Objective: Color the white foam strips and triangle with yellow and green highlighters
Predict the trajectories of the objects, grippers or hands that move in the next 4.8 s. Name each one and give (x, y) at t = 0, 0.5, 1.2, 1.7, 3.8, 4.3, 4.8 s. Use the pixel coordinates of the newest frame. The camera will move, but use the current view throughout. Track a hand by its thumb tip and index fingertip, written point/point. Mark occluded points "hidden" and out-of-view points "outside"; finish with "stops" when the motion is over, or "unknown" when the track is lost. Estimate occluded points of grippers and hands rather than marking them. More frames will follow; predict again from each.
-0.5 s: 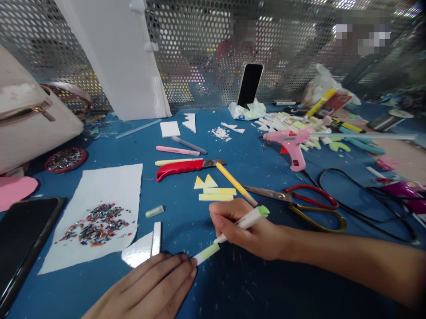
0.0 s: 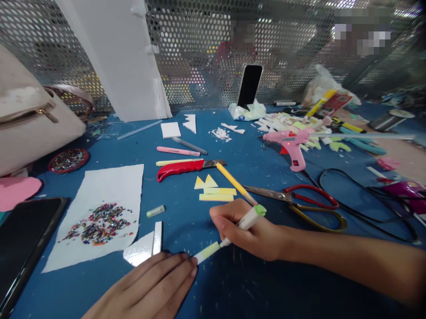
white highlighter with green end: (244, 225) (243, 225) (243, 227) (237, 222) (236, 227) (236, 230) (233, 230)
right hand: (210, 222)/(234, 237) (210, 224)/(231, 239) (210, 227)/(233, 240) (209, 226)/(205, 221) (209, 222)/(225, 235) (211, 225)/(229, 240) (209, 229)/(226, 239)

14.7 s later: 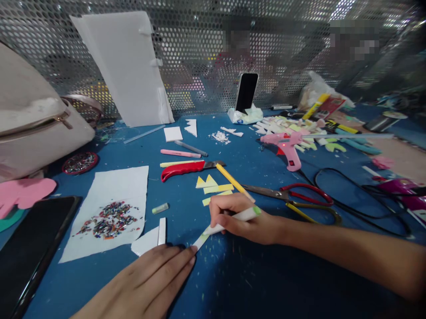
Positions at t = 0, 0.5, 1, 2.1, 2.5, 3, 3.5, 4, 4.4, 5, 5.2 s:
white highlighter with green end: (232, 221) (231, 216) (231, 216) (231, 218) (231, 219) (232, 218) (230, 213) (230, 212) (230, 210) stops
left hand: (167, 285)/(197, 265) (170, 278)/(197, 262) (174, 284)/(199, 261) (174, 284)/(200, 262) (176, 285)/(199, 261) (178, 287)/(200, 261) (175, 282)/(197, 261) (175, 289)/(195, 263) (180, 293)/(195, 264) (179, 293)/(195, 264) (179, 288)/(196, 265)
right hand: (213, 217)/(219, 228) (210, 212)/(223, 226) (211, 212)/(225, 227) (210, 217)/(224, 228) (210, 216)/(223, 229) (210, 212)/(223, 228) (212, 209)/(222, 225) (213, 207)/(222, 225) (214, 202)/(222, 224) stops

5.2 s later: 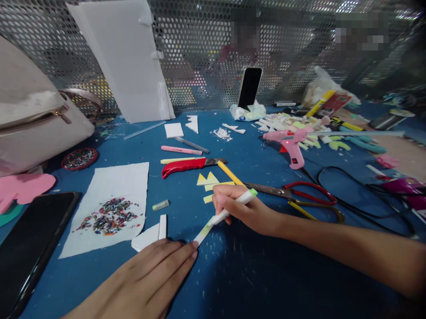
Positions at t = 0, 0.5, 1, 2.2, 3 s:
white highlighter with green end: (234, 206) (232, 211) (232, 213) (256, 205) (241, 223)
white foam strip with green tint: (204, 232) (207, 238) (210, 244) (213, 247) (213, 247)
translucent green highlighter cap: (160, 205) (160, 205) (160, 205) (161, 208) (189, 217)
left hand: (179, 286)/(196, 262) (181, 305)/(199, 269) (175, 291)/(196, 269) (157, 216)/(165, 201) (193, 219)/(193, 205)
right hand: (215, 198)/(223, 220) (216, 210)/(209, 212) (218, 215)/(210, 220) (242, 190)/(231, 195) (222, 220)/(218, 224)

